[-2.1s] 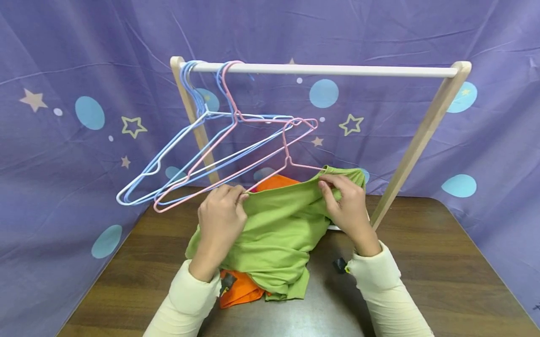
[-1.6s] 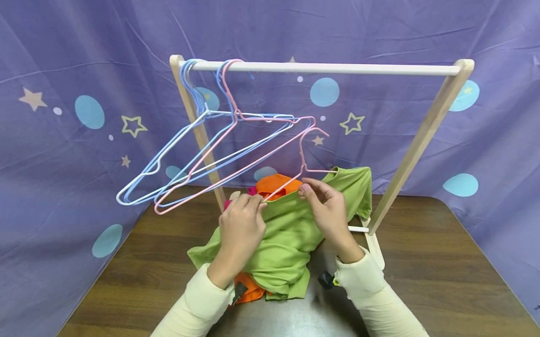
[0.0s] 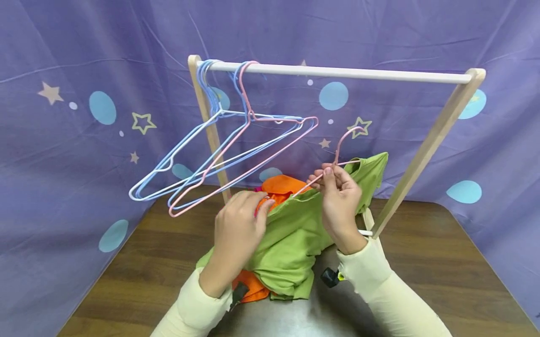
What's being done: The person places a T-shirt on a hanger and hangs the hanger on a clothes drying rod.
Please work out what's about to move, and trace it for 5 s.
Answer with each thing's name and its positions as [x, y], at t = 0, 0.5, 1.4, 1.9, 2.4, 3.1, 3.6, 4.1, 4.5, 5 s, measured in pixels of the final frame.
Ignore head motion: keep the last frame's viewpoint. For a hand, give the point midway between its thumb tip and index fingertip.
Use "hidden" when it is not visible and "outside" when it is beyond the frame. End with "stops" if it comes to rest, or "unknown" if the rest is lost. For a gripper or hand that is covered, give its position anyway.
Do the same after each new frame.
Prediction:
green T-shirt: [297, 234] [309, 229] [332, 234] [362, 235] [382, 236] [388, 240] [386, 244] [386, 246] [394, 239] [403, 230]
pink hanger: [334, 168] [351, 149] [388, 141] [410, 140] [421, 141] [419, 146] [415, 156] [417, 156] [427, 140] [442, 121]
pink hanger: [247, 137] [247, 137] [250, 133] [251, 131] [251, 131] [253, 130] stops
left hand: [263, 198] [202, 173] [191, 178] [193, 178] [189, 171] [188, 171] [195, 174] [199, 176] stops
right hand: [318, 167] [333, 150] [373, 140] [394, 141] [406, 145] [406, 152] [404, 163] [404, 162] [415, 147] [428, 132]

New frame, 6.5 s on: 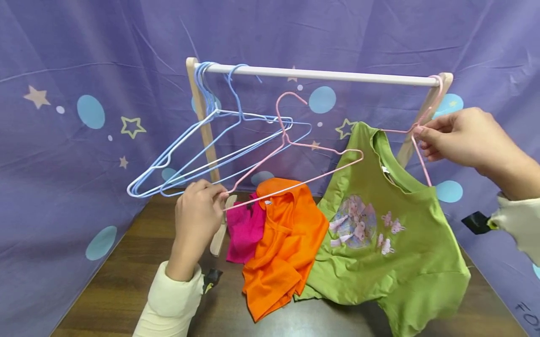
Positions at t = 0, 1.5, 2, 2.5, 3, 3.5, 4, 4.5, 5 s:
green T-shirt: [384, 234] [395, 226] stops
pink hanger: [286, 154] [277, 164] [269, 158] [263, 154] [261, 152] [265, 151] [264, 151] [261, 153] [272, 161]
orange T-shirt: [283, 245] [283, 245] [283, 245] [280, 246] [279, 248] [282, 246] [285, 242] [289, 237] [289, 234]
left hand: [220, 193] [214, 199] [210, 197] [205, 196] [203, 196] [202, 197] [199, 199] [194, 202] [201, 205]
right hand: [409, 133] [294, 196] [281, 194] [266, 199] [280, 191] [296, 178] [313, 166] [321, 163] [323, 161]

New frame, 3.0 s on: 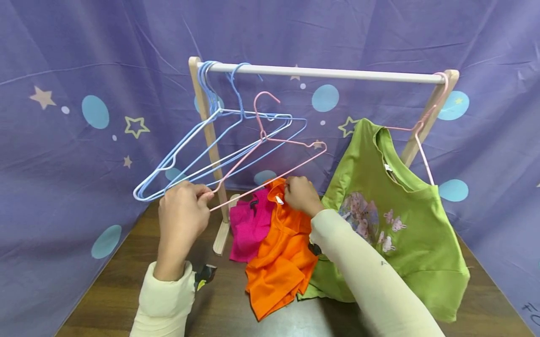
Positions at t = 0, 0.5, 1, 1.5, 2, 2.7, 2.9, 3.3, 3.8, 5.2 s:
pink hanger: [264, 151] [268, 150] [267, 150] [264, 152] [275, 160] [263, 154] [261, 153] [262, 155] [263, 154] [258, 159]
orange T-shirt: [283, 247] [285, 245] [288, 241] [292, 236] [292, 234] [293, 237] stops
left hand: [206, 195] [205, 196] [202, 198] [197, 201] [205, 204] [202, 202] [198, 202] [199, 203] [199, 201] [187, 201]
right hand: [283, 190] [299, 177] [316, 165] [324, 162] [326, 160] [322, 159] [316, 153] [316, 159] [305, 159] [304, 164]

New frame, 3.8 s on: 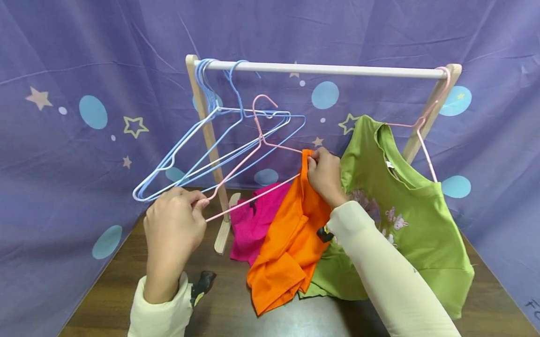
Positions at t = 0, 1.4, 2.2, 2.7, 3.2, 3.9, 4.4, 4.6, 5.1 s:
pink hanger: [262, 153] [258, 157] [267, 161] [268, 157] [275, 160] [281, 151] [285, 147] [285, 149] [280, 151]
left hand: [198, 201] [186, 201] [190, 200] [192, 198] [199, 197] [204, 189] [238, 191] [268, 207] [289, 222]
right hand: [305, 158] [304, 163] [293, 165] [293, 158] [284, 157] [278, 144] [283, 142] [283, 144] [279, 147]

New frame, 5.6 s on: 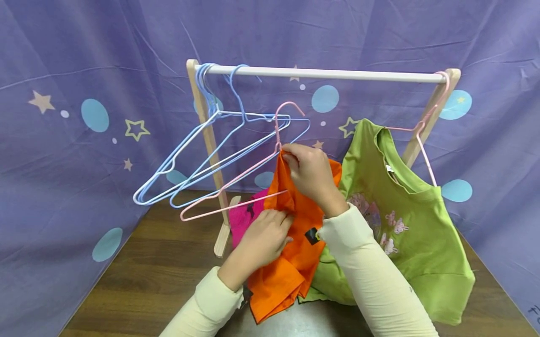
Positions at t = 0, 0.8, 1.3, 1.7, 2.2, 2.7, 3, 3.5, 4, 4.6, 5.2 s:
pink hanger: [278, 156] [283, 154] [295, 150] [305, 147] [315, 144] [313, 147] [306, 150] [291, 154] [284, 158] [297, 156] [308, 151]
orange T-shirt: [294, 239] [295, 238] [288, 238] [280, 233] [274, 228] [267, 226] [267, 228] [272, 231] [271, 231] [265, 228] [261, 228]
left hand: [286, 227] [278, 235] [268, 226] [256, 219] [238, 207] [228, 201] [230, 200] [242, 198] [241, 195] [236, 189] [223, 202]
right hand: [276, 151] [282, 149] [291, 147] [301, 144] [311, 144] [310, 147] [307, 153] [291, 154] [285, 158] [297, 157] [307, 152]

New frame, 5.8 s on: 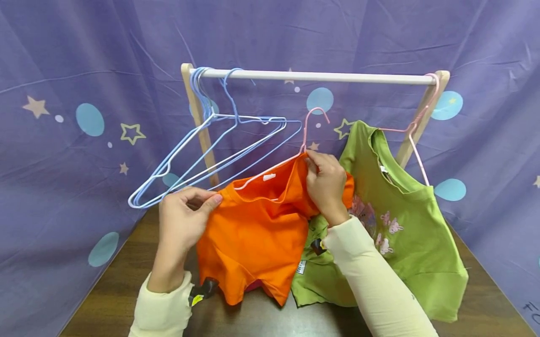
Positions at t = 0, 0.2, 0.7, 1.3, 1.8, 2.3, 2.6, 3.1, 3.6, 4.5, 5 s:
pink hanger: [303, 154] [303, 154] [302, 153] [296, 155] [296, 157] [285, 162] [284, 162] [273, 170] [272, 169] [260, 173] [256, 170]
left hand: [214, 197] [208, 190] [200, 182] [218, 183] [216, 190] [226, 188] [226, 186] [234, 186] [232, 186] [224, 185] [221, 184]
right hand: [302, 153] [301, 154] [300, 154] [295, 155] [295, 156] [286, 162] [283, 163] [274, 168] [271, 168] [273, 176] [300, 171]

